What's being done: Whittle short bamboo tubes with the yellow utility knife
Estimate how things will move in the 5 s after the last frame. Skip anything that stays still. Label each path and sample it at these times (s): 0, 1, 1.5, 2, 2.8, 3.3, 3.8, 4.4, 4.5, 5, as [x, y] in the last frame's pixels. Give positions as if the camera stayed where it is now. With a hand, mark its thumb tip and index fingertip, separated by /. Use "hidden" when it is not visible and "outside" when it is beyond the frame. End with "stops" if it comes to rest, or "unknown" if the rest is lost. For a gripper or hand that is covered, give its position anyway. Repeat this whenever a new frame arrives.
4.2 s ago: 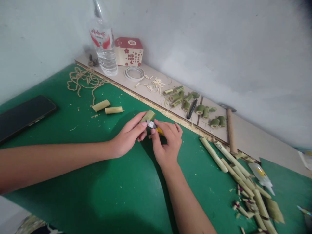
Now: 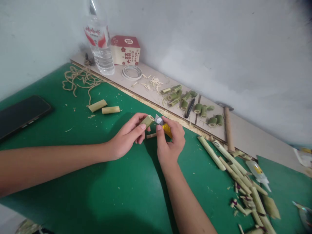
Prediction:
yellow utility knife: [166, 128] [155, 131] stops
left hand: [149, 122]/[151, 120] [153, 130]/[153, 116] [153, 128]/[151, 115] stops
right hand: [159, 125]/[160, 119] [149, 131]/[147, 124] [149, 131]/[145, 125] [148, 130]/[145, 124] [148, 130]/[147, 124] [147, 131]/[146, 125] [148, 131]/[147, 127] [146, 132]/[145, 124] [146, 132]/[145, 124] [147, 131]/[146, 127]

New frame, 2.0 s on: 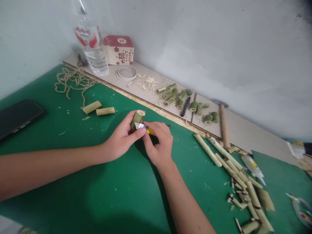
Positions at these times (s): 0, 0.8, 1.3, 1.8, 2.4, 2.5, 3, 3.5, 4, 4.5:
left hand: [148, 128]/[146, 115] [149, 127]/[146, 123] [148, 129]/[147, 121] [149, 128]/[147, 125] [147, 128]/[147, 119] [148, 128]/[147, 120] [150, 128]/[145, 125] [150, 129]/[144, 125] [150, 128]/[143, 127] [149, 127]/[141, 128]

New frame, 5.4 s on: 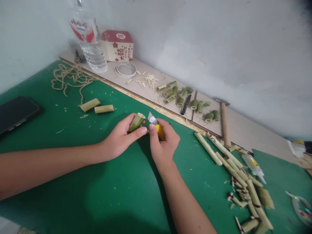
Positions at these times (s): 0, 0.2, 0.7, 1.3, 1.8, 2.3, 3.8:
yellow utility knife: [158, 129] [157, 128] [153, 129] [152, 129] stops
left hand: [149, 127]/[143, 127] [148, 127]/[144, 126] [146, 128]/[145, 121] [147, 129]/[147, 117] [147, 129]/[145, 117] [149, 128]/[146, 120] [149, 126]/[146, 121]
right hand: [152, 124]/[152, 122] [149, 125]/[149, 122] [145, 126]/[144, 124] [144, 127]/[143, 124] stops

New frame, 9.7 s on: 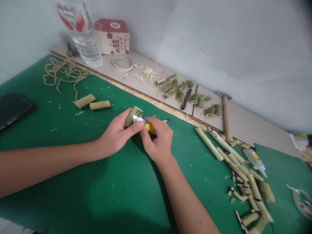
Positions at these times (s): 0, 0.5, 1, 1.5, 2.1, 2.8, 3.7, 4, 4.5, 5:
left hand: [146, 122]/[139, 122] [146, 121]/[143, 116] [147, 122]/[138, 123] [146, 121]/[141, 118] [145, 122]/[141, 118] [148, 122]/[139, 121] stops

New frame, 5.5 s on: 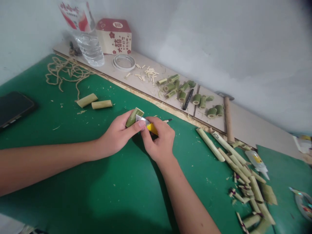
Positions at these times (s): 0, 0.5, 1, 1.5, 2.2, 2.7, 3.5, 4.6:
yellow utility knife: [150, 127] [149, 127] [148, 126] [149, 126] [151, 126] [156, 123] [149, 127] [149, 127]
left hand: [148, 121]/[138, 126] [147, 121]/[142, 121] [145, 122]/[142, 120] [135, 110]/[143, 116] [136, 115]/[140, 121] [138, 117]/[137, 126] [143, 120]/[143, 119] [144, 121]/[145, 109]
right hand: [142, 124]/[141, 122] [141, 125]/[140, 122] [141, 124]/[140, 121] [141, 123]/[141, 120] [142, 124]/[142, 120] [149, 120]/[149, 118] [140, 125]/[140, 122] [141, 125]/[140, 122]

